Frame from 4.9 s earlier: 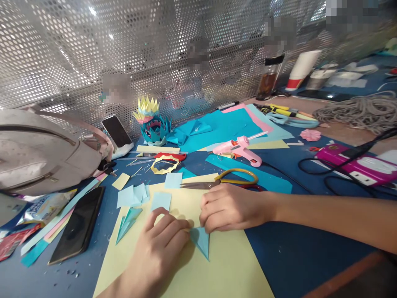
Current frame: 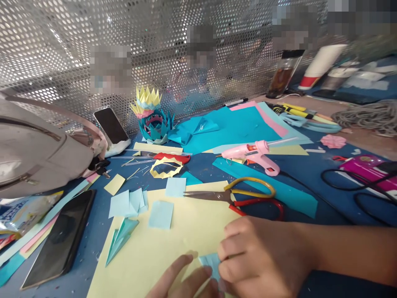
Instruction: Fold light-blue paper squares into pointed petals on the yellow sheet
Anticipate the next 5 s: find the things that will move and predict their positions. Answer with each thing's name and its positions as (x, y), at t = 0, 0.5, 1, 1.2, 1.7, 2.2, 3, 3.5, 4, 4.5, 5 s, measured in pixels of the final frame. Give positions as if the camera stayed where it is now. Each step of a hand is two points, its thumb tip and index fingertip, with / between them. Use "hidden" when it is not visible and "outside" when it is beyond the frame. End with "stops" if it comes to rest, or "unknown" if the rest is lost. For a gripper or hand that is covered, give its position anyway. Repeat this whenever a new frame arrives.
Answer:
light-blue folded paper petal: (212, 266) (212, 265) (212, 266) (212, 264) (207, 263) (207, 264) (209, 270) (120, 204) (116, 210) (113, 216) (113, 216)
light-blue paper square: (161, 214) (161, 214) (161, 214) (161, 214) (161, 214) (161, 214) (161, 214) (161, 214) (162, 215) (182, 243) (222, 282)
right hand: outside/(243, 282) outside/(248, 283) (224, 278)/(233, 265) (223, 277)/(235, 264) (215, 273)/(215, 258) outside/(218, 263) (219, 282)/(242, 279) (221, 276)/(218, 284) (222, 277)/(217, 285) (214, 258)/(207, 238) (215, 266)/(217, 253)

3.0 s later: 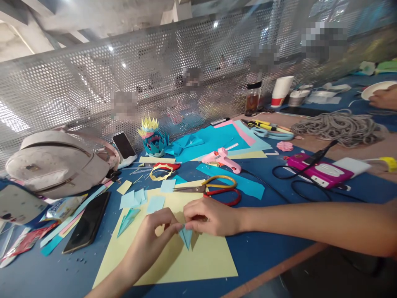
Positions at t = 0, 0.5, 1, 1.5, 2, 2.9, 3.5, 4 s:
light-blue folded paper petal: (186, 236) (128, 195) (125, 201) (123, 207) stops
light-blue paper square: (155, 204) (155, 204) (157, 204) (167, 213) (187, 228) (184, 231) (184, 226) (182, 227)
left hand: (182, 220)/(175, 237) (126, 187)/(121, 196) (155, 202)/(153, 195) (174, 210)/(167, 210) (183, 216)/(181, 218) (179, 242)/(185, 246) (179, 239)/(181, 230) (178, 240)/(180, 231)
right hand: (185, 229)/(200, 229) (187, 226)/(187, 235) (188, 227)/(186, 235) (181, 213)/(182, 208) (184, 222)/(187, 217) (188, 228)/(189, 229) (189, 221)/(194, 226) (186, 226)/(183, 227)

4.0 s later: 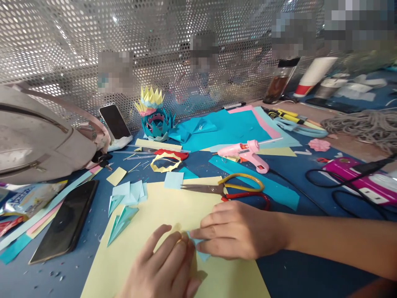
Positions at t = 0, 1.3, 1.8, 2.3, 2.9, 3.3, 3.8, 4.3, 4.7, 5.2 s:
light-blue paper square: (200, 246) (198, 248) (197, 249) (198, 249) (199, 249) (200, 249) (200, 248) (204, 251) (207, 251) (209, 249)
left hand: (199, 270)/(196, 248) (187, 270)/(190, 248) (184, 265)/(189, 245) (181, 262)/(188, 246) (180, 253)/(186, 240) (179, 255)/(185, 244) (200, 290)/(202, 261) (198, 289)/(201, 260) (200, 295)/(206, 263) (201, 292)/(203, 265)
right hand: (209, 250)/(200, 246) (206, 252)/(192, 248) (206, 258)/(195, 253) (208, 257)/(195, 254) (205, 257)/(194, 252) (207, 271)/(195, 253) (208, 269)/(196, 257) (200, 276)/(182, 237) (205, 263)/(185, 236) (221, 275)/(199, 244)

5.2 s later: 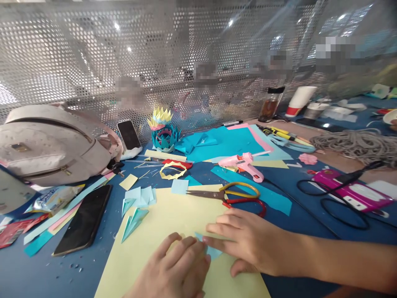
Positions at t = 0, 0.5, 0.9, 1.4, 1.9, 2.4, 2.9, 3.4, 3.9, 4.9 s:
light-blue paper square: (212, 248) (212, 248) (211, 249) (210, 248) (213, 247) (211, 250) (209, 243) (203, 230) (193, 215) (186, 206)
left hand: (206, 277)/(207, 258) (203, 278)/(209, 257) (203, 280)/(208, 259) (202, 278)/(209, 258) (199, 268)/(208, 257) (202, 275)/(209, 257) (201, 245)/(197, 235) (196, 223)/(196, 236) (186, 213)/(178, 225) (190, 204)/(187, 213)
right hand: (223, 268)/(203, 241) (245, 285)/(222, 248) (222, 271)/(206, 240) (215, 272)/(198, 233) outside/(227, 249) (236, 261)/(229, 254) (208, 254)/(214, 236) (201, 222)/(203, 232) (199, 211)/(197, 221) (190, 211)/(189, 201)

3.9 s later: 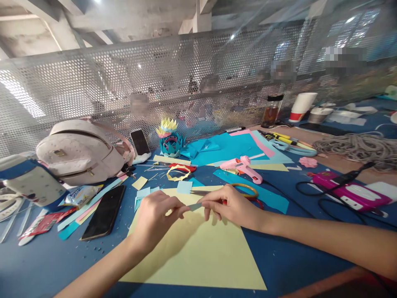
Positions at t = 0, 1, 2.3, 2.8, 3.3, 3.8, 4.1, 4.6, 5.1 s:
light-blue paper square: (195, 207) (189, 201) (192, 211) (193, 211) (194, 209) (194, 209) (190, 209) stops
left hand: (188, 205)/(182, 216) (192, 198)/(190, 208) (186, 197)/(189, 213) (191, 200)/(193, 208) (192, 200)/(194, 208) (191, 201)/(194, 208) (193, 203)/(193, 207) (195, 208)/(194, 205) (196, 208)/(196, 206)
right hand: (199, 202)/(198, 214) (192, 204)/(192, 198) (191, 216)/(202, 226) (192, 215)/(202, 226) (194, 203)/(200, 222) (193, 208)/(201, 223) (193, 216)/(200, 224) (191, 219)/(200, 223) (192, 215)/(202, 223)

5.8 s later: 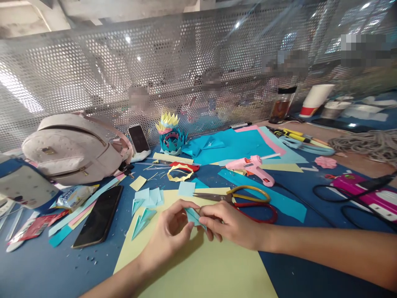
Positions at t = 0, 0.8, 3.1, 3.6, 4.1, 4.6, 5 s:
light-blue paper square: (194, 217) (194, 216) (212, 254) stops
left hand: (199, 219)/(199, 210) (194, 210)/(188, 201) unknown
right hand: (196, 219)/(209, 232) (195, 227)/(202, 231) (216, 248)/(222, 253) (216, 250)/(222, 253) (218, 249)/(219, 253) (218, 251)/(219, 253) (220, 256)/(211, 252)

